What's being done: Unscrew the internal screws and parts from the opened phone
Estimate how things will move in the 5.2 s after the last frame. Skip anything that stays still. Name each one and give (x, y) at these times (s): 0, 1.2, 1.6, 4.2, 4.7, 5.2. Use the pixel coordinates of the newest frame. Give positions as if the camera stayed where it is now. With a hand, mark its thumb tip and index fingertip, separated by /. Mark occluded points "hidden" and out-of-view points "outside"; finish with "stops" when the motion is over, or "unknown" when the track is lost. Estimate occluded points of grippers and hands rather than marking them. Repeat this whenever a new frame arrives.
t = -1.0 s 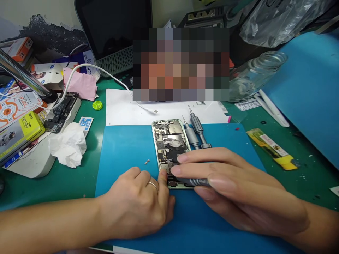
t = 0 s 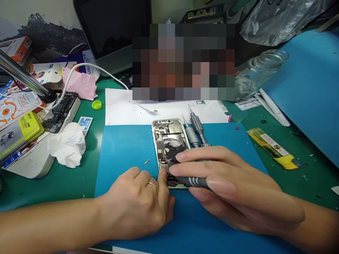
thick gray precision screwdriver: (197, 182) (198, 181) (197, 180) hidden (197, 173) (209, 160)
left hand: (172, 194)/(167, 175) (173, 194)/(165, 174) (172, 194)/(164, 180) (174, 194)/(168, 171) (172, 195)/(167, 172) (178, 201)/(170, 171)

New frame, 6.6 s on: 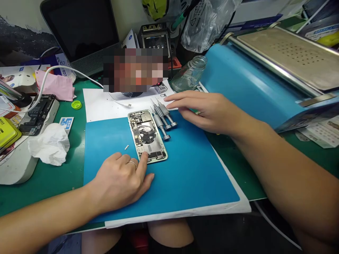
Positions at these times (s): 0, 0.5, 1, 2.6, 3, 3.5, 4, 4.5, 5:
slim dark precision screwdriver: (160, 116) (160, 116) (161, 116) (188, 98) (192, 98) (181, 119) (167, 144) (154, 139) (153, 142)
left hand: (151, 173)/(147, 155) (152, 173)/(148, 155) (152, 175)/(147, 155) (153, 175)/(147, 155) (153, 177)/(146, 156) (154, 177)/(146, 156) (156, 178)/(146, 161) stops
right hand: (179, 113)/(164, 112) (172, 128)/(163, 125) (171, 132)/(166, 131) (172, 109)/(180, 80) (174, 109)/(211, 61) unknown

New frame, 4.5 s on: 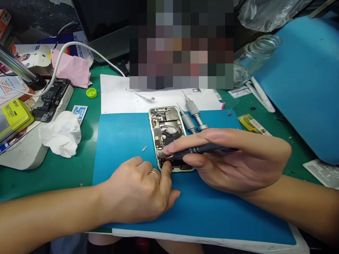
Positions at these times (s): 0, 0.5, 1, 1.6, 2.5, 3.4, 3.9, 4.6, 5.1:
slim dark precision screwdriver: (199, 150) (195, 152) (186, 163) (188, 162) (190, 160) (187, 158) (190, 157) (189, 161) (195, 154)
left hand: (180, 191)/(168, 167) (180, 192)/(166, 169) (177, 191)/(165, 172) (176, 188)/(162, 173) (176, 188)/(165, 169) (176, 189)/(165, 171) (175, 188)/(164, 171) (175, 188)/(163, 171) (181, 196)/(173, 171)
right hand: (182, 154)/(207, 132) (177, 162)/(201, 135) (187, 167)/(180, 164) (185, 167)/(183, 154) (181, 164)/(185, 156) (180, 164)/(177, 151) (181, 162)/(185, 144) (179, 162)/(191, 150) (177, 157)/(202, 135)

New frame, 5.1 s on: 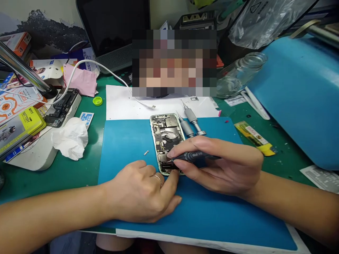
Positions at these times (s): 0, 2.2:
slim dark precision screwdriver: (191, 156) (230, 108)
left hand: (181, 197)/(174, 173) outside
right hand: (176, 160)/(193, 139) (209, 112)/(256, 74)

